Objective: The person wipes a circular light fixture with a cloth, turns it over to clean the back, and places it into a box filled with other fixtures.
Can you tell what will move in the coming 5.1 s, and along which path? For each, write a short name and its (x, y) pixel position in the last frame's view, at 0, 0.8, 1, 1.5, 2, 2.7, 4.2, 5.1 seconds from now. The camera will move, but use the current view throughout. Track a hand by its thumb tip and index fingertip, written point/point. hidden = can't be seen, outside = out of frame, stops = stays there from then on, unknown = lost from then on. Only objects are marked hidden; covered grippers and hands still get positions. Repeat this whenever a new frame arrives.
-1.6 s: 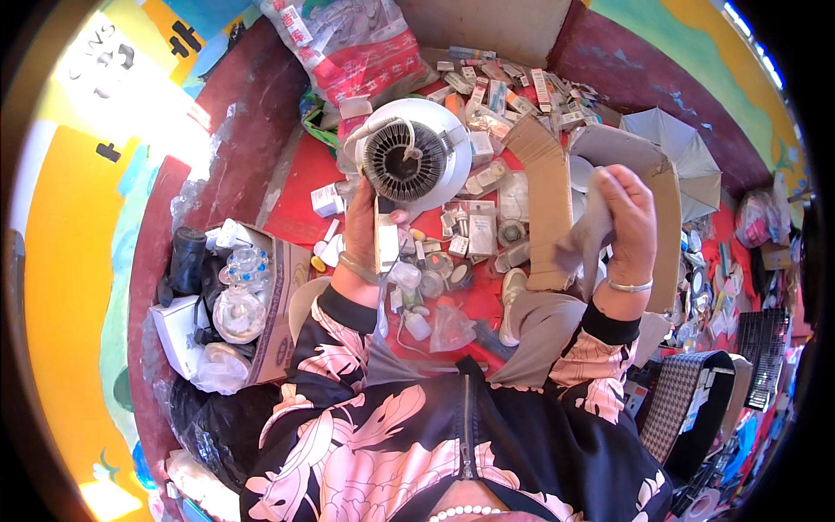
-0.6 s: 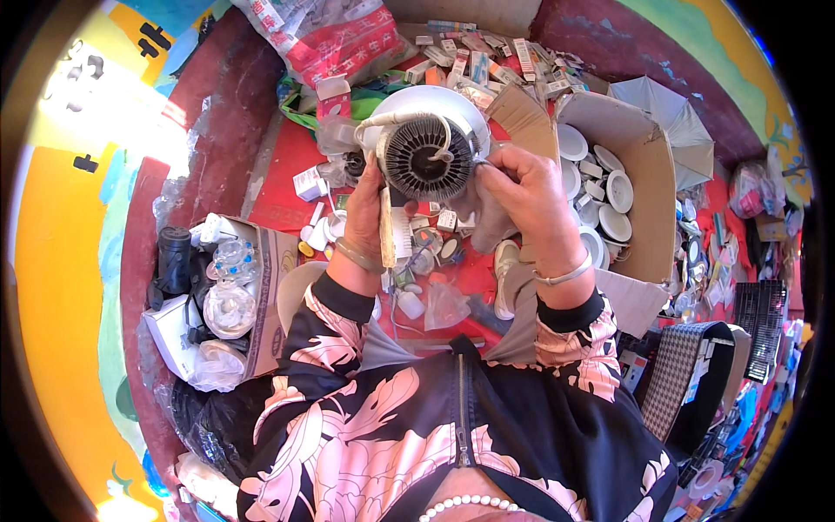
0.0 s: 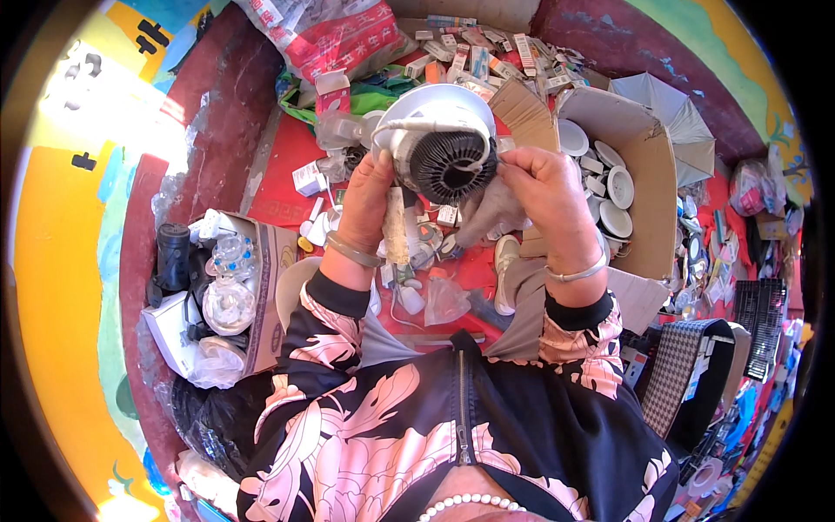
round white light fixture with black fins: (441, 146) (464, 181) (459, 173) (432, 168) (382, 121) (403, 127) (401, 133) (406, 118)
gray cleaning cloth: (493, 209) (525, 205) (521, 194) (556, 168) (539, 167) (448, 176) (458, 164) (449, 170)
left hand: (382, 153)/(409, 147) (411, 181)/(435, 175) (406, 171)/(428, 166) (369, 159)/(395, 155) (339, 140)/(355, 127) (354, 150)/(385, 136) (344, 155)/(381, 136) (360, 134)/(389, 119)
right hand: (504, 169)/(501, 159) (526, 150)/(524, 151) (529, 143)/(526, 145) (622, 128)/(614, 123) (583, 124)/(577, 118) (469, 158)/(468, 123) (474, 166)/(491, 114) (481, 154)/(479, 119)

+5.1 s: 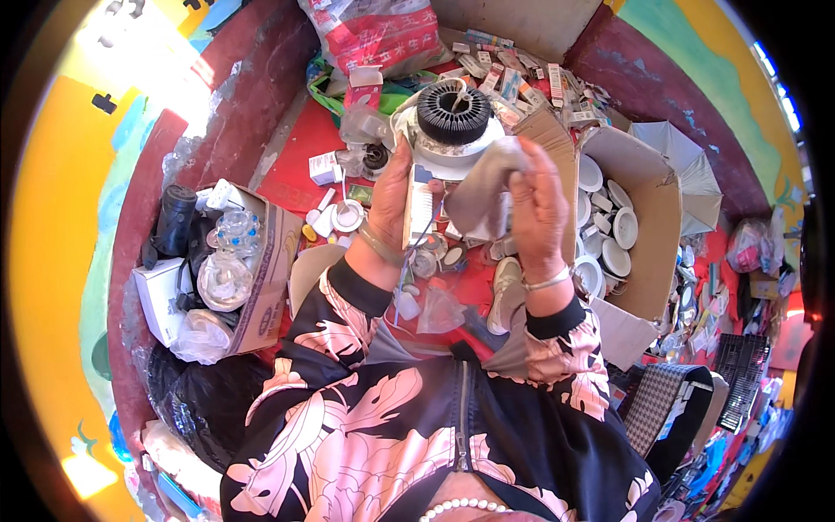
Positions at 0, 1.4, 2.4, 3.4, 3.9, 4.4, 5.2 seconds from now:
round white light fixture with black fins: (450, 127) (444, 127) (465, 133) (461, 131) (479, 139) (463, 127) (509, 209)
gray cleaning cloth: (485, 185) (490, 225) (468, 181) (507, 211) (479, 198) (493, 221) (560, 227)
left hand: (403, 133)/(433, 124) (395, 134)/(439, 137) (422, 148)/(461, 152) (412, 140)/(457, 149) (449, 158)/(479, 158) (447, 158)/(470, 159) (467, 176)/(492, 162)
right hand: (518, 176)/(523, 142) (514, 199)/(503, 181) (483, 196)/(487, 163) (531, 174)/(532, 156) (483, 193)/(484, 186) (507, 173)/(493, 173) (552, 181)/(537, 179)

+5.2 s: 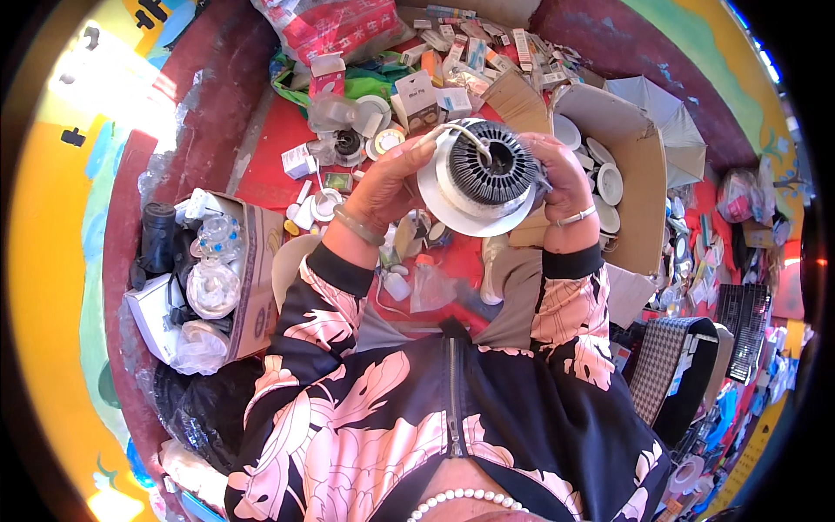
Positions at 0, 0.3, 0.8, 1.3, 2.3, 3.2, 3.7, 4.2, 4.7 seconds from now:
round white light fixture with black fins: (480, 174) (474, 171) (486, 175) (487, 202) (428, 110) (423, 110) (430, 119) (453, 133) (404, 111)
gray cleaning cloth: (538, 187) (500, 233) hidden hidden (420, 151) (434, 151) (458, 170) (492, 196) (459, 181)
left hand: (429, 144)/(457, 128) (433, 141)/(451, 131) (430, 142)/(461, 150) (449, 156)/(472, 165) (385, 123)/(418, 110) (389, 122)/(415, 105) (393, 128)/(419, 115) (407, 138)/(420, 119) (354, 120)/(378, 104)
right hand: (523, 140)/(508, 140) (509, 137)/(496, 139) (505, 131)/(496, 133) (501, 133)/(494, 135) (443, 166)/(465, 121) (464, 158)/(470, 107) (471, 156)/(468, 135) (521, 130)/(522, 114) (509, 161)/(497, 147)

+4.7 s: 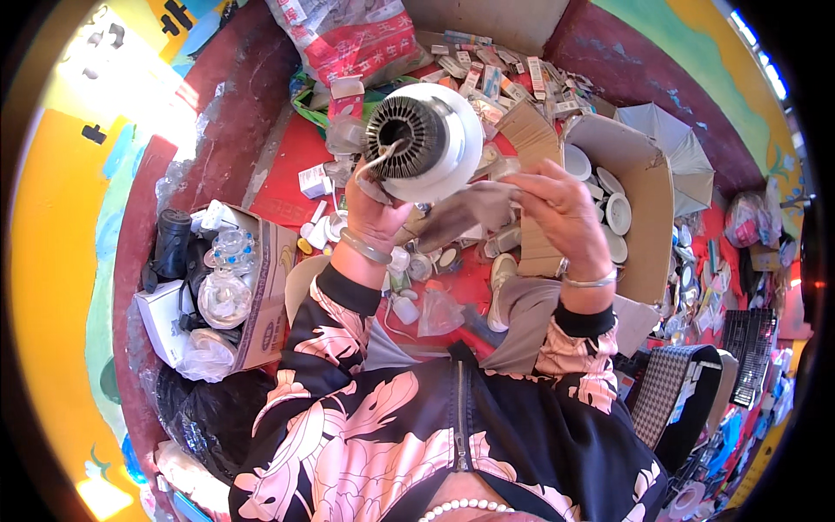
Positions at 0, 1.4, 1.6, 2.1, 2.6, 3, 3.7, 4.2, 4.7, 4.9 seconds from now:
round white light fixture with black fins: (420, 141) (457, 187) (457, 189) (482, 240) (445, 186) (438, 176) (434, 173) (443, 178) stops
gray cleaning cloth: (470, 213) (511, 253) (502, 250) (524, 219) (546, 185) (529, 202) (527, 190) (503, 248) (502, 216) (483, 241)
left hand: (372, 147)/(395, 133) (403, 161)/(436, 162) (409, 164)/(437, 165) (457, 213)/(474, 212) (392, 163)/(425, 157) (385, 160)/(413, 150) (375, 160)/(407, 149) (386, 158)/(422, 153) (381, 155)/(420, 150) (385, 157)/(423, 157)
right hand: (518, 194)/(508, 180) (526, 187)/(528, 191) (513, 194)/(514, 195) (518, 179)/(519, 183) (589, 162)/(586, 159) (577, 185)/(560, 157) (562, 185)/(563, 181) (531, 182)/(523, 184) (519, 186)/(511, 168) (507, 200)/(503, 183)

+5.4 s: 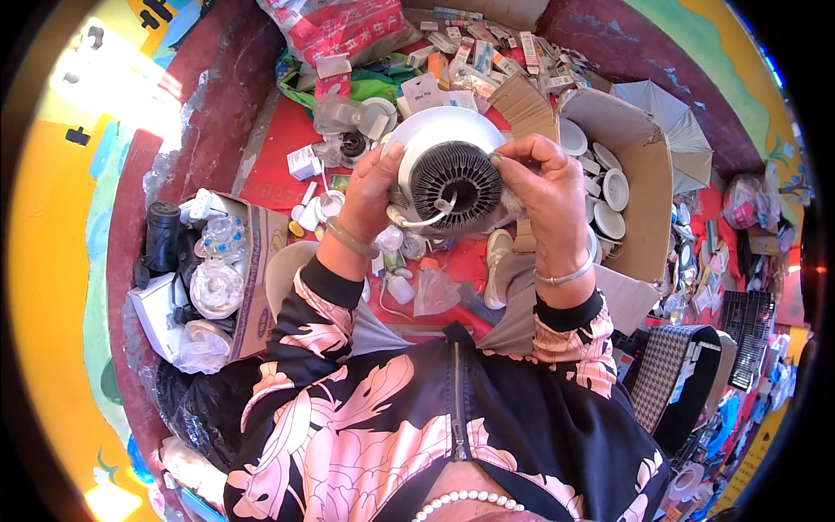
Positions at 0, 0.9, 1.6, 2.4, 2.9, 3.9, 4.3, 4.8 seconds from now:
round white light fixture with black fins: (449, 170) (443, 165) (424, 150) (424, 148) (401, 132) (442, 160) (454, 177) (418, 135)
gray cleaning cloth: (509, 209) (494, 214) (460, 209) (473, 219) (485, 200) (504, 203) (512, 199) (511, 194)
left hand: (394, 143)/(424, 140) (394, 146)/(422, 141) (361, 139)/(396, 129) (358, 136)/(396, 128) (339, 131)/(367, 113) (391, 149)/(417, 145) (416, 168)/(432, 161) (359, 124)/(394, 119)
right hand: (495, 163)/(498, 159) (491, 147)/(494, 142) (480, 149)/(467, 125) (491, 155)/(484, 138) (519, 150)/(508, 137) (528, 140)/(521, 133) (521, 149)/(513, 142) (526, 176)/(521, 167)

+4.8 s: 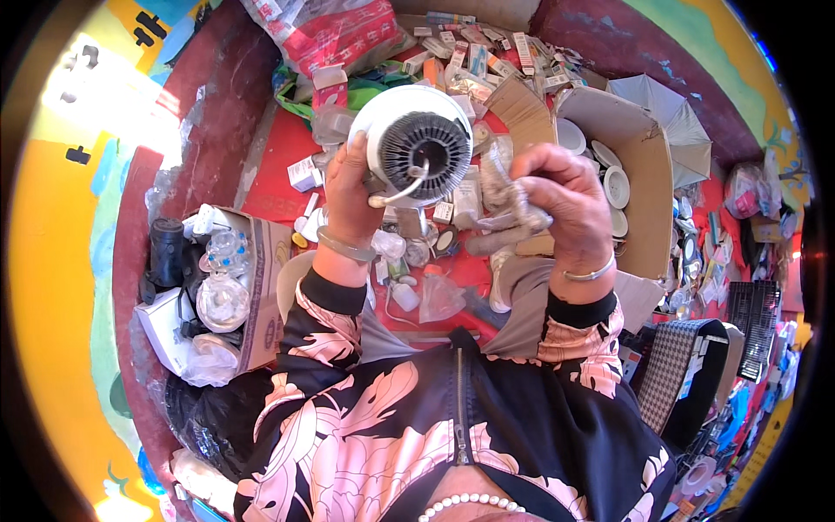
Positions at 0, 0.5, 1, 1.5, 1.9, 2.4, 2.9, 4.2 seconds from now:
round white light fixture with black fins: (415, 146) (428, 164) (450, 183) (446, 180) (426, 177) (403, 148) (388, 153) (430, 166)
gray cleaning cloth: (509, 202) (511, 190) (503, 225) (514, 191) (527, 179) (453, 232) (508, 230) (494, 214)
left hand: (356, 138)/(390, 131) (366, 147)/(404, 140) (406, 175)/(426, 169) (394, 160)/(420, 155) (361, 154)/(399, 141) (347, 150)/(375, 127) (332, 148)/(368, 122) (364, 151)/(396, 142)
right hand: (523, 183)/(517, 175) (516, 159)/(515, 133) (498, 172)/(498, 164) (516, 150)/(508, 150) (533, 149)/(532, 126) (469, 186)/(454, 153) (526, 174)/(516, 148) (492, 172)/(495, 159)

